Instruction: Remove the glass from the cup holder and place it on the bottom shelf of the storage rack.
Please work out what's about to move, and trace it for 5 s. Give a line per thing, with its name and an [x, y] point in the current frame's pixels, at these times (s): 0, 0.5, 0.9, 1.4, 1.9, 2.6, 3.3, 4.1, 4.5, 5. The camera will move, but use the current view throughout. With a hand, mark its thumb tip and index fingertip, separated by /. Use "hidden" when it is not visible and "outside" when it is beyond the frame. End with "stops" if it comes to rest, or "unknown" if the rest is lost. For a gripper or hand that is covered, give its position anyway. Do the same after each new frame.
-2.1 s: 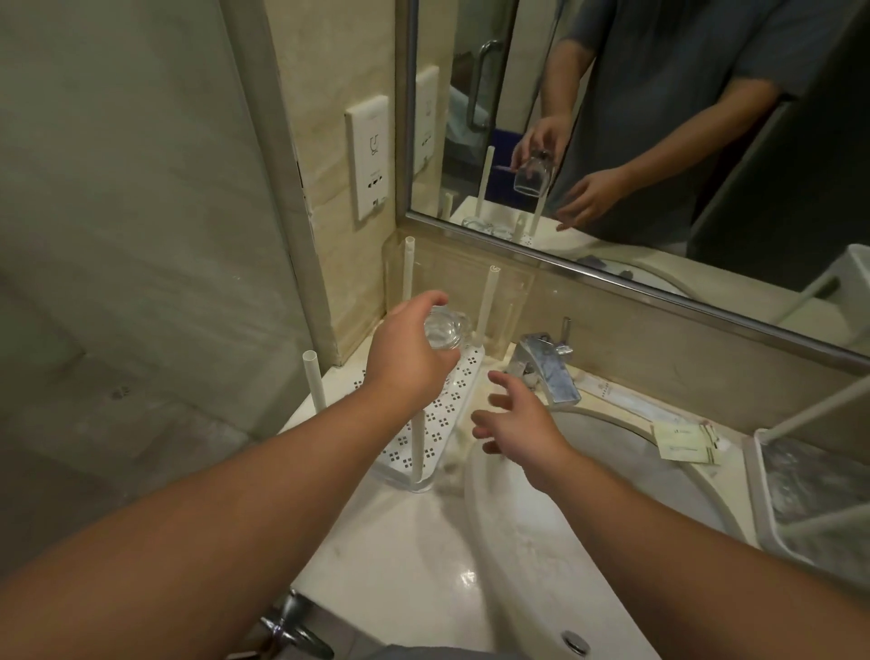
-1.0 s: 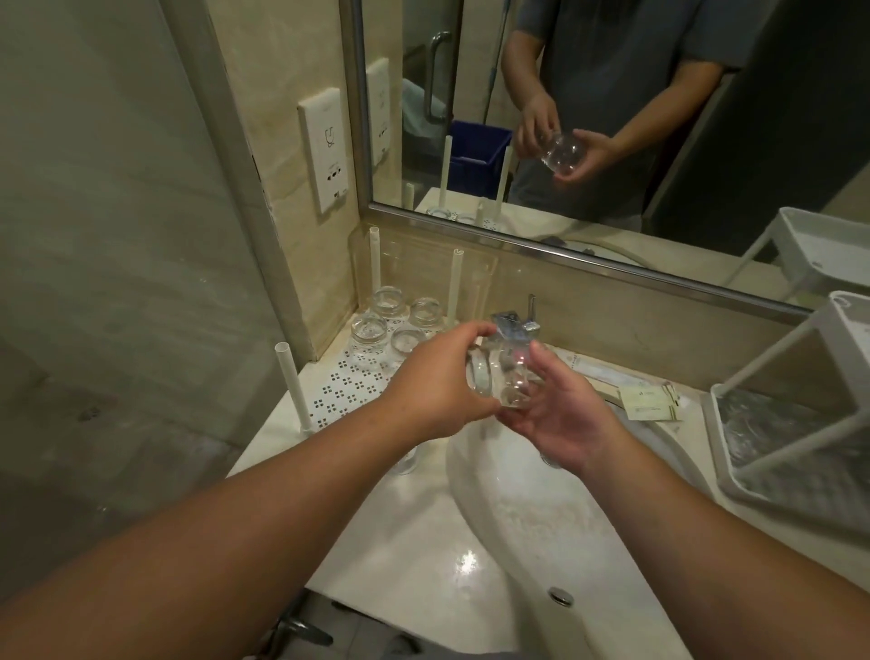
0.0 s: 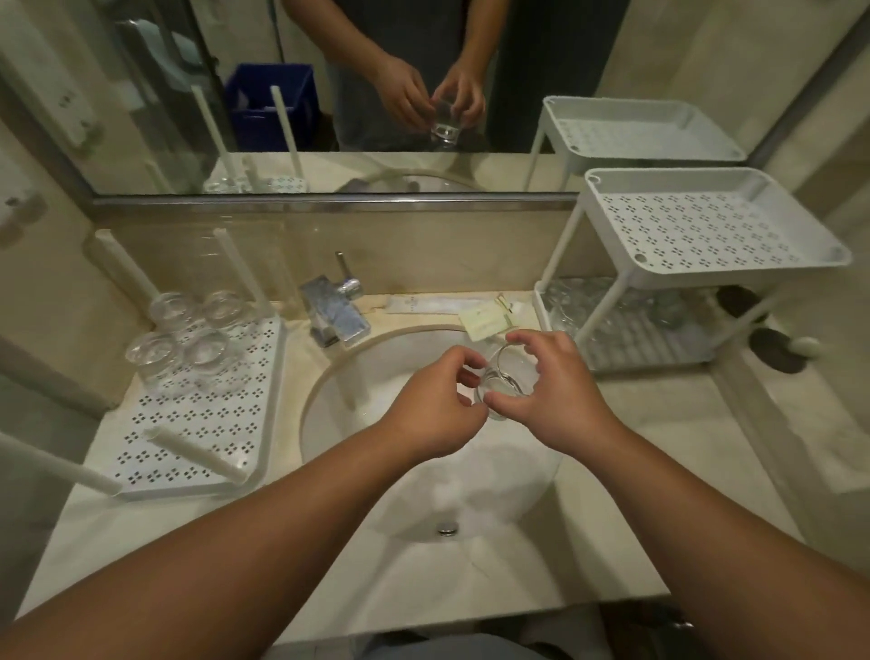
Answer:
clear drinking glass: [507, 377] [633, 381] [677, 341] [657, 326] [645, 330] [657, 327] [642, 320] [642, 320] hidden hidden
left hand: [484, 400]/[487, 365] [622, 407]/[624, 364] [691, 379]/[669, 327] [689, 351]/[656, 318] [671, 359]/[644, 328] [679, 354]/[641, 324] [664, 347]/[637, 322] [536, 361]/[527, 334] [405, 346]/[402, 305] [201, 319]/[177, 264]
right hand: [483, 397]/[503, 337] [620, 395]/[639, 341] [665, 350]/[689, 304] [645, 327]/[679, 304] [636, 337]/[663, 312] [666, 333]/[672, 325] [645, 337]/[666, 316] [562, 370]/[562, 343] [437, 360]/[427, 328] [275, 365]/[252, 302]

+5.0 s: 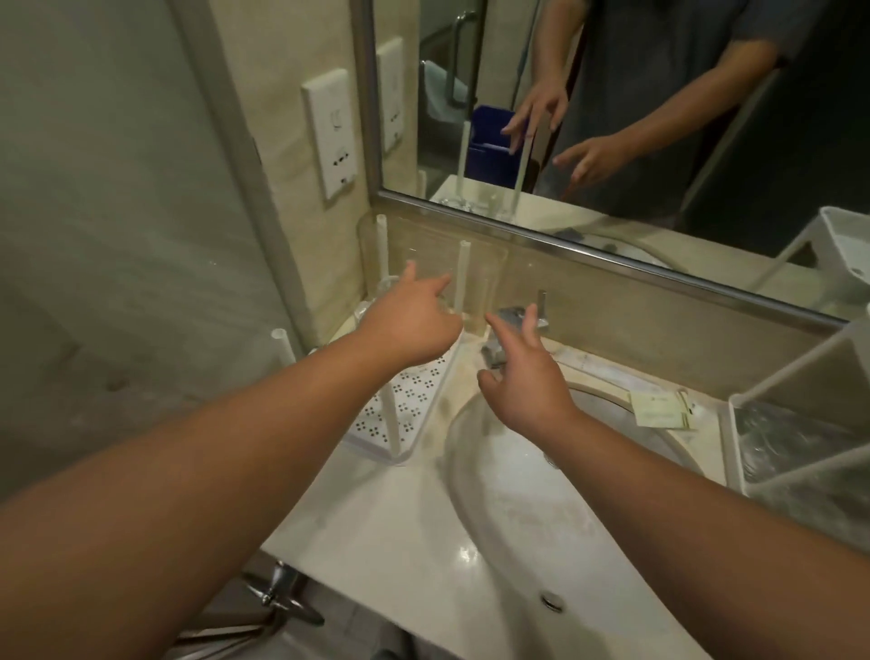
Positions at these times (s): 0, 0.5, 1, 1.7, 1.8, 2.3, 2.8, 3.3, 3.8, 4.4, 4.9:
clear drinking glass: [408, 338] [408, 338] [408, 338] [406, 353] [409, 353] [417, 303] [412, 282] [426, 280] [447, 287] [587, 351] [788, 463]
left hand: [452, 314]/[447, 264] [386, 326]/[382, 307] [390, 337]/[387, 320] [391, 350]/[391, 339] [389, 350]/[389, 340] [389, 310]/[400, 333] [381, 234]/[444, 291] [430, 250]/[428, 279] [472, 305]/[426, 255] [629, 382]/[585, 318] outside/[796, 431]
right hand: [481, 373]/[485, 313] [411, 360]/[401, 306] [412, 359]/[398, 310] [402, 364]/[397, 328] [403, 365]/[396, 328] [397, 312]/[399, 271] [401, 299]/[396, 246] [417, 289]/[438, 245] [434, 327]/[470, 251] [584, 389]/[622, 330] [804, 518]/[837, 453]

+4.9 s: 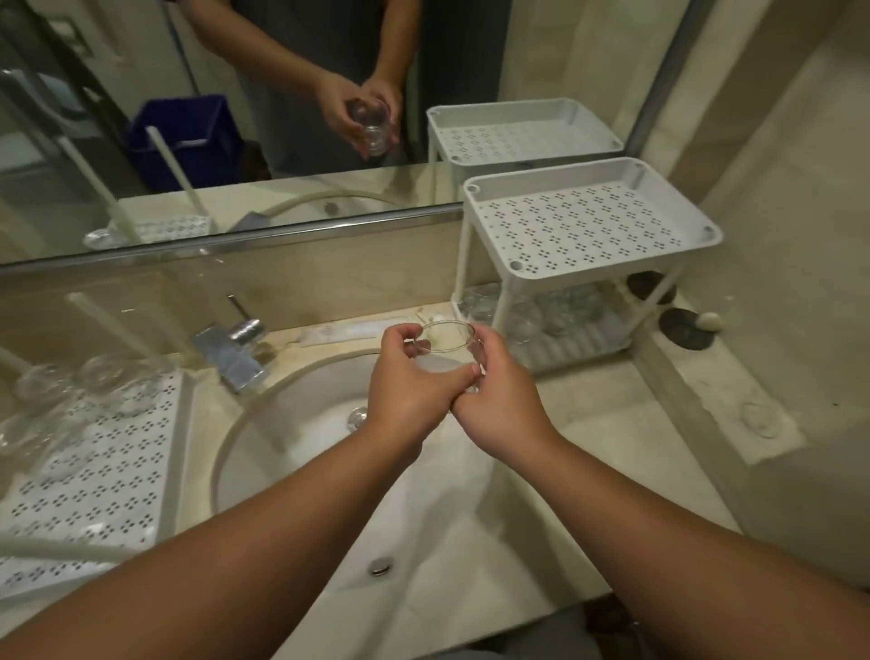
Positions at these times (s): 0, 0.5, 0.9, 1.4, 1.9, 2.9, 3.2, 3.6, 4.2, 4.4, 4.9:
clear drinking glass: [446, 348] [563, 334] [591, 321] [605, 317] [603, 323] [600, 328] [600, 328] hidden hidden hidden hidden
left hand: [484, 367]/[426, 324] [596, 349]/[552, 311] [627, 335]/[579, 300] [634, 322]/[587, 297] [632, 326]/[589, 298] [551, 352]/[536, 332] [438, 369]/[433, 354] [257, 350]/[259, 324] [30, 392]/[18, 362] [37, 419]/[2, 372] [62, 439]/outside
right hand: [452, 393]/[461, 324] [567, 368]/[581, 314] [604, 347]/[618, 299] unknown

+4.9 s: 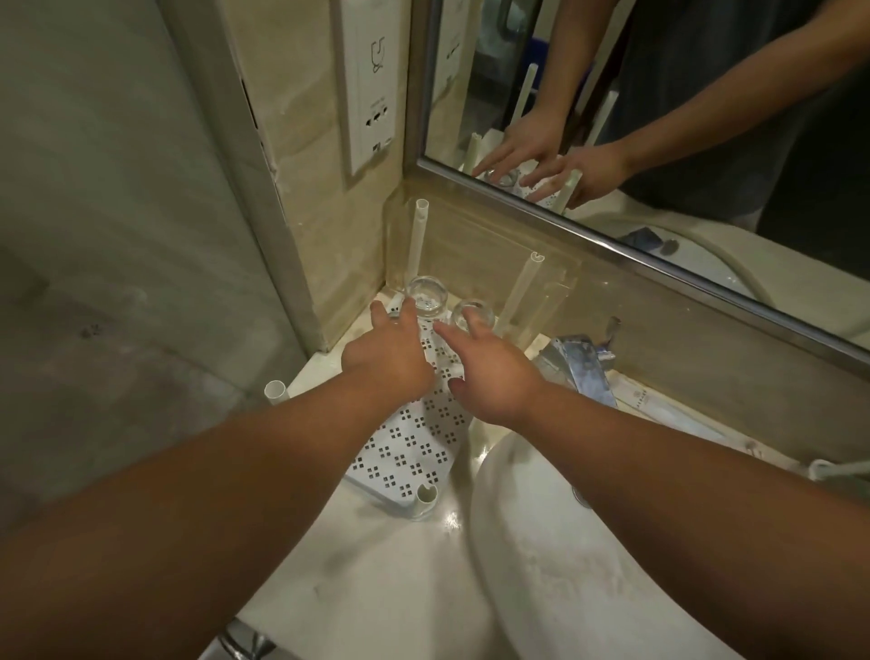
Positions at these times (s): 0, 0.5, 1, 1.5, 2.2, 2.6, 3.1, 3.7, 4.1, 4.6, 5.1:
clear drinking glass: hidden [399, 338] [416, 353] [469, 343] [565, 397] [567, 394] [599, 400] [616, 436] [723, 506] outside outside
left hand: [425, 364]/[405, 293] [413, 358]/[395, 321] [433, 368]/[421, 314] [474, 354]/[468, 284] [590, 401]/[613, 294] [591, 414]/[603, 305] [559, 433]/[596, 288] [619, 498]/[592, 380] [713, 562]/[700, 440] outside outside
right hand: [457, 376]/[437, 317] [452, 374]/[439, 323] [470, 396]/[462, 338] [497, 390]/[505, 342] [570, 380]/[504, 368] [599, 392]/[547, 373] [635, 382]/[594, 348] [566, 456]/[606, 366] [672, 502]/[728, 438] outside outside

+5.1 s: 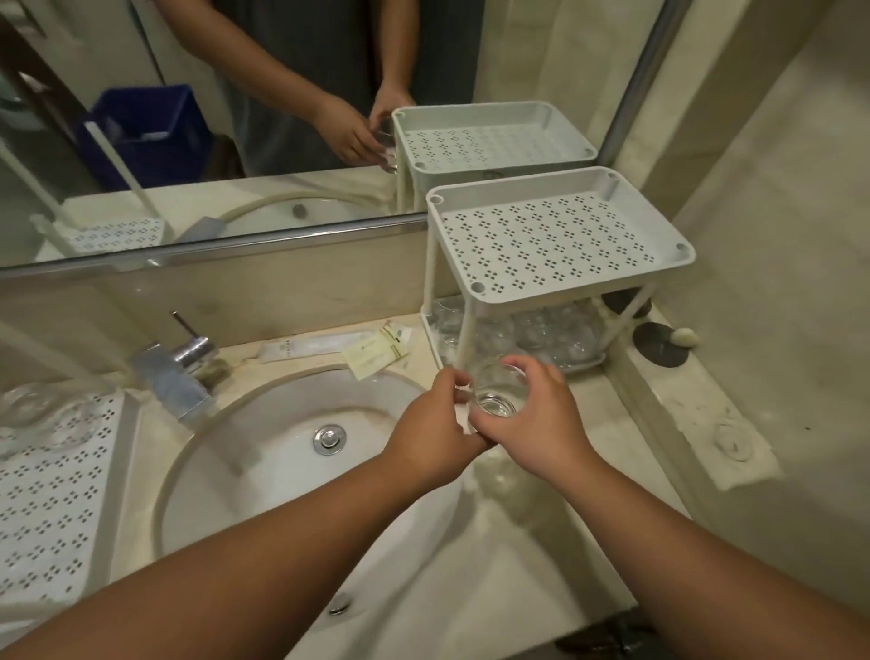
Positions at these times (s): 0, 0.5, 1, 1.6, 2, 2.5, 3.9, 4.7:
clear drinking glass: [498, 395] [542, 376] [501, 362] [484, 363] [485, 360] [486, 363] hidden hidden
clear drinking glass: [82, 415] [82, 415] [82, 415] [82, 415] [82, 415] [82, 415] hidden [59, 407]
left hand: [506, 433]/[474, 380] [546, 429]/[518, 364] [520, 405]/[478, 356] [491, 411]/[471, 371] [495, 411]/[474, 373] [492, 414]/[470, 377] outside outside
right hand: [472, 411]/[499, 355] [520, 393]/[545, 345] [488, 381]/[504, 330] [475, 379]/[484, 333] [479, 378]/[486, 334] [473, 383]/[490, 328] [53, 489]/[33, 440] outside

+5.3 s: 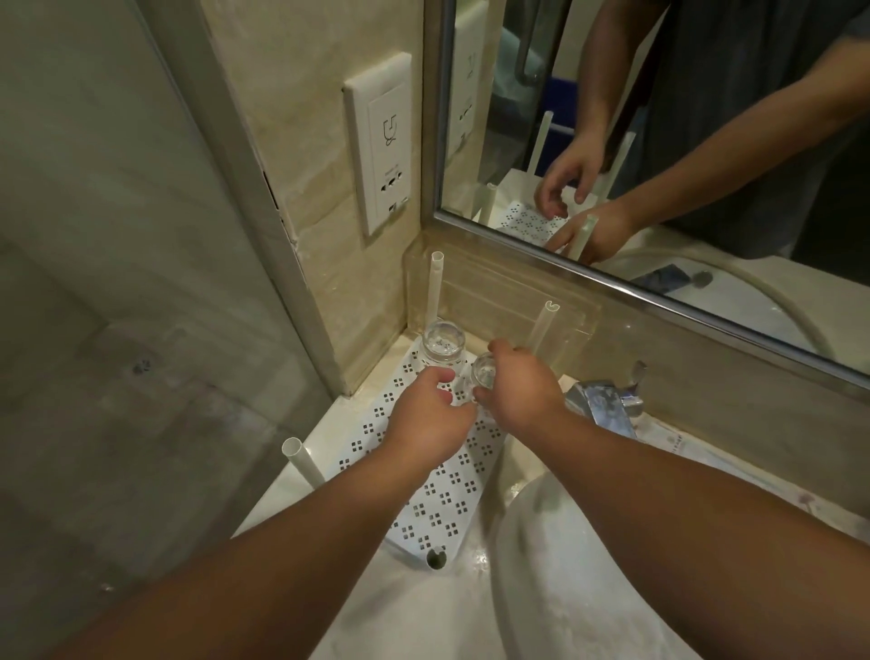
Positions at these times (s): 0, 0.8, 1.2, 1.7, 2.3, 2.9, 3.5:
clear drinking glass: [481, 376] [463, 341] [441, 373] [474, 382] [497, 340] [630, 404] outside
left hand: [475, 401]/[455, 370] [434, 361]/[494, 421] [394, 349]/[503, 428] [430, 307]/[524, 395] [577, 387]/[478, 312] [825, 568]/[670, 375] outside
right hand: [473, 386]/[491, 351] [442, 375]/[464, 303] [410, 447]/[422, 349] [422, 475]/[472, 373] [446, 438]/[560, 290] [617, 522]/[744, 391] outside

